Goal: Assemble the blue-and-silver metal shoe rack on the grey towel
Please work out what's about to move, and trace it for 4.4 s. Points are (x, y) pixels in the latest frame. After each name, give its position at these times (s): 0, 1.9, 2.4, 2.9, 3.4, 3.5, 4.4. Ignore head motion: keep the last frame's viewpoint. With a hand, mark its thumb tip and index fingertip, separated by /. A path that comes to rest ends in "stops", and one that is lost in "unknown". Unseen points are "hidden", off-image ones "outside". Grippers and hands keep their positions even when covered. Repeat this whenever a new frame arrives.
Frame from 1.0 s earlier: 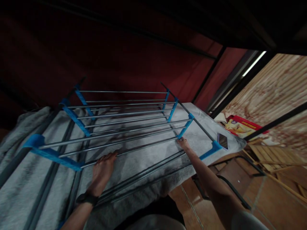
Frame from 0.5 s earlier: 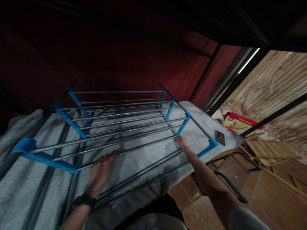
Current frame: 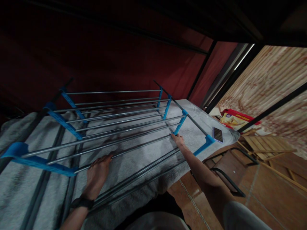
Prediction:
silver metal rod: (130, 149) (130, 151) (140, 149) (142, 147) stops
left hand: (109, 160)/(113, 154) (109, 162)/(116, 156) (108, 169)/(115, 158) (105, 163)/(113, 154) (104, 163)/(112, 155) stops

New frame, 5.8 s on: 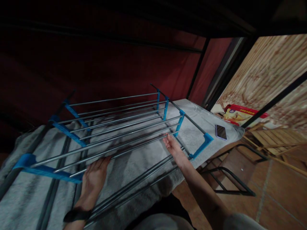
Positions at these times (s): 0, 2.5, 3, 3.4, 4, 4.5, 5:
blue-and-silver shoe rack frame: (126, 125) (126, 125) (126, 125) (126, 125) (126, 125) (130, 133) (132, 131)
silver metal rod: (131, 149) (137, 163) stops
silver metal rod: hidden (151, 174) (151, 175) (152, 180) (161, 180) stops
left hand: (104, 164)/(110, 157) (124, 198)/(132, 184) (126, 197)/(130, 186) (124, 207)/(130, 192) outside outside outside
right hand: (168, 135)/(169, 135) (183, 174)/(181, 163) (162, 172)/(158, 167) (155, 183)/(150, 179) (157, 186)/(148, 185) (156, 189)/(147, 189) (156, 191)/(147, 190)

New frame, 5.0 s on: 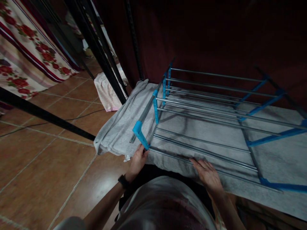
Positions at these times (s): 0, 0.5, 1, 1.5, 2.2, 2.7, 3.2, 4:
blue-and-silver shoe rack frame: (209, 109) (207, 108) (204, 105) (201, 102) (201, 102) (202, 102) (201, 102) (199, 103)
silver metal rod: (209, 167) (205, 162) (192, 159) (194, 158) (196, 157) stops
right hand: (198, 168)/(190, 161) (196, 164)/(187, 157) (189, 162)/(185, 155) (188, 161)/(185, 155) (278, 195)/(278, 190) (279, 182)/(269, 188) (273, 180)/(266, 188) (269, 179)/(263, 186)

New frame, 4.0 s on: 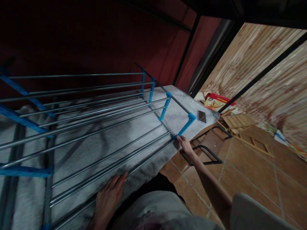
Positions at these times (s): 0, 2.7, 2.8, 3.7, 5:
blue-and-silver shoe rack frame: (106, 112) (118, 115) (111, 116) hidden (111, 117)
silver metal rod: (118, 149) (118, 149) (118, 149) (119, 149) (126, 151)
left hand: (124, 181)/(127, 173) outside outside unknown
right hand: (177, 136)/(179, 141) (178, 143)/(178, 140) unknown

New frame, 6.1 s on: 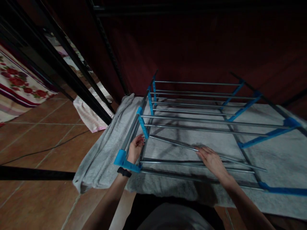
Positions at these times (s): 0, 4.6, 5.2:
blue-and-silver shoe rack frame: (193, 118) (196, 111) (201, 105)
silver metal rod: (201, 151) (188, 140) (191, 134)
left hand: (144, 140)/(143, 137) (187, 164)/(186, 160) (217, 141)/(220, 142)
right hand: (198, 153)/(194, 149) (242, 153)/(240, 144) (240, 152)/(238, 144)

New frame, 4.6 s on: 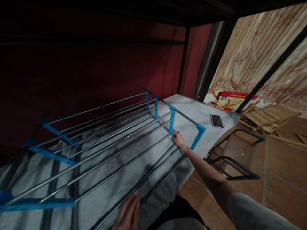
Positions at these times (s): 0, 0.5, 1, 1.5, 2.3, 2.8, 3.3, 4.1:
blue-and-silver shoe rack frame: (121, 132) (122, 124) (122, 124) (121, 125) (118, 127) (120, 139) (116, 143) (127, 140)
silver metal rod: (133, 160) (131, 155) (131, 155) (132, 157) (131, 161) (135, 160) (125, 170) (123, 172)
left hand: (136, 191)/(135, 187) (156, 142)/(159, 140) (156, 142)/(160, 140) (157, 143)/(161, 139) (157, 143)/(162, 140) (147, 154)/(150, 151) (131, 223)/(140, 210) (66, 215)/(70, 204)
right hand: (174, 138)/(171, 133) (173, 138)/(170, 133) (174, 138)/(170, 133) (174, 140)/(169, 133) (172, 140)/(169, 134) (172, 141)/(172, 138) (168, 146)/(167, 138) (119, 178)/(112, 181)

